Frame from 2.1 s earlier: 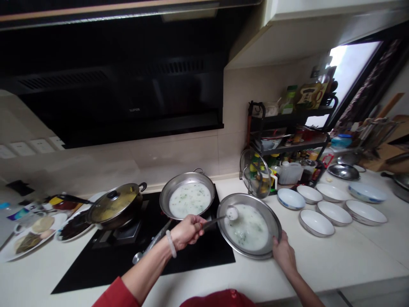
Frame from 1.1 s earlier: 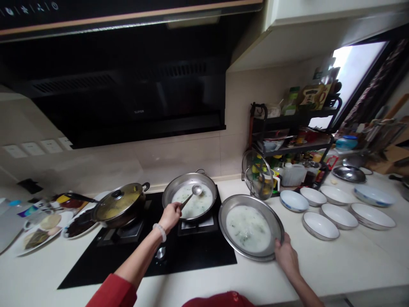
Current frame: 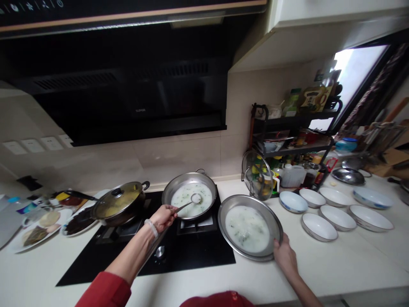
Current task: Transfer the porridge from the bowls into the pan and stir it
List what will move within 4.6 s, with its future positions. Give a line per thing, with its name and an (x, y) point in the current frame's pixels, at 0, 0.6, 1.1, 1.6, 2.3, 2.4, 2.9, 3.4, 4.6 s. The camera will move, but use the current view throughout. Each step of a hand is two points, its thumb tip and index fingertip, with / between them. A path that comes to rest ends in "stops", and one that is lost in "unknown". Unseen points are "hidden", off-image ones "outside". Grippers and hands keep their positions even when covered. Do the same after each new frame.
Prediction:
metal ladle with dark handle: (186, 205) (193, 203) (222, 219) (223, 217) (183, 208) (185, 210) (186, 208) (188, 207) (229, 221)
left hand: (180, 210)/(178, 209) (187, 209)/(185, 209) (212, 226)/(213, 228) (212, 231)/(218, 227) (174, 216)/(179, 216) (176, 217)/(180, 218) (180, 212)/(177, 213) (181, 212)/(178, 211) (218, 243)/(225, 238)

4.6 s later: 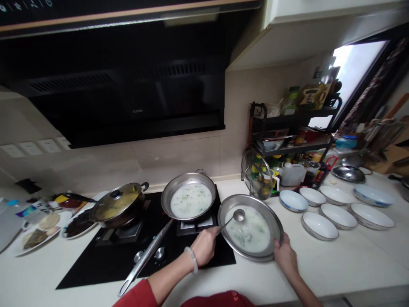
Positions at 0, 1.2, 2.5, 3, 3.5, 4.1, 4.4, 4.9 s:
metal ladle with dark handle: (228, 222) (182, 209) (188, 204) (217, 218) (196, 212) (175, 206) (174, 213) (179, 211)
left hand: (218, 244)/(225, 238) (177, 213)/(175, 215) (181, 210)/(179, 210) (208, 222)/(206, 224) unknown

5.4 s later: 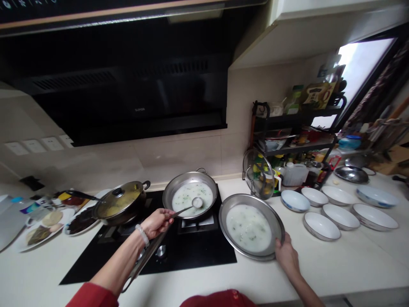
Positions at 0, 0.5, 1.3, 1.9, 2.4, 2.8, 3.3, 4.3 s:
metal ladle with dark handle: (186, 209) (201, 208) (222, 216) (181, 204) (184, 209) (185, 207) (188, 204) hidden
left hand: (177, 215)/(175, 214) (192, 215)/(190, 214) (212, 225)/(215, 226) (172, 214)/(177, 212) (179, 212)/(176, 213) (178, 212)/(176, 211) (180, 210)/(179, 210) unknown

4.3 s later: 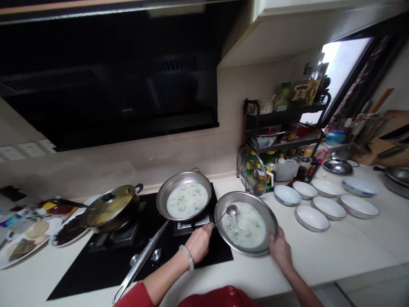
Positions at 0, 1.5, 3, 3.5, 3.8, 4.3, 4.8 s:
metal ladle with dark handle: hidden (184, 202) (207, 213) (220, 219) (221, 221) (182, 198) (174, 206)

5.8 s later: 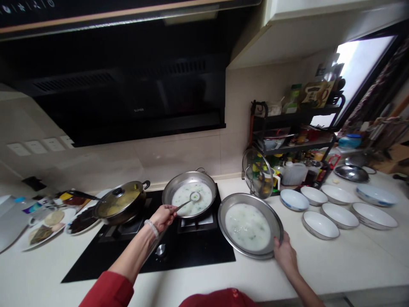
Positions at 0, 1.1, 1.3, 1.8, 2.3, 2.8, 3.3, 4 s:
metal ladle with dark handle: (185, 203) (226, 220) (223, 220) (191, 196) (181, 204) (183, 202) (185, 202) (193, 201)
left hand: (180, 208)/(177, 208) (214, 241)/(221, 233) (214, 232)/(216, 232) (185, 206)/(187, 205) (175, 211)/(178, 211) (178, 207)/(177, 208) (179, 208)/(177, 208) (186, 208)/(184, 207)

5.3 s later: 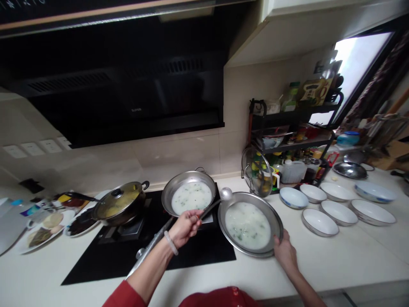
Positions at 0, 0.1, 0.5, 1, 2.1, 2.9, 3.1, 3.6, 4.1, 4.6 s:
metal ladle with dark handle: (214, 205) (202, 200) (180, 205) (183, 204) (190, 202) (222, 218) (221, 215) (186, 202) (187, 205) (188, 206)
left hand: (202, 216)/(203, 214) (193, 211)/(195, 209) (174, 214)/(177, 213) (177, 209)/(176, 210) (184, 209)/(181, 209) (211, 237)/(219, 228) (212, 225)/(215, 223) (181, 213)/(184, 210) (184, 211)/(182, 212) (184, 210)/(181, 211)

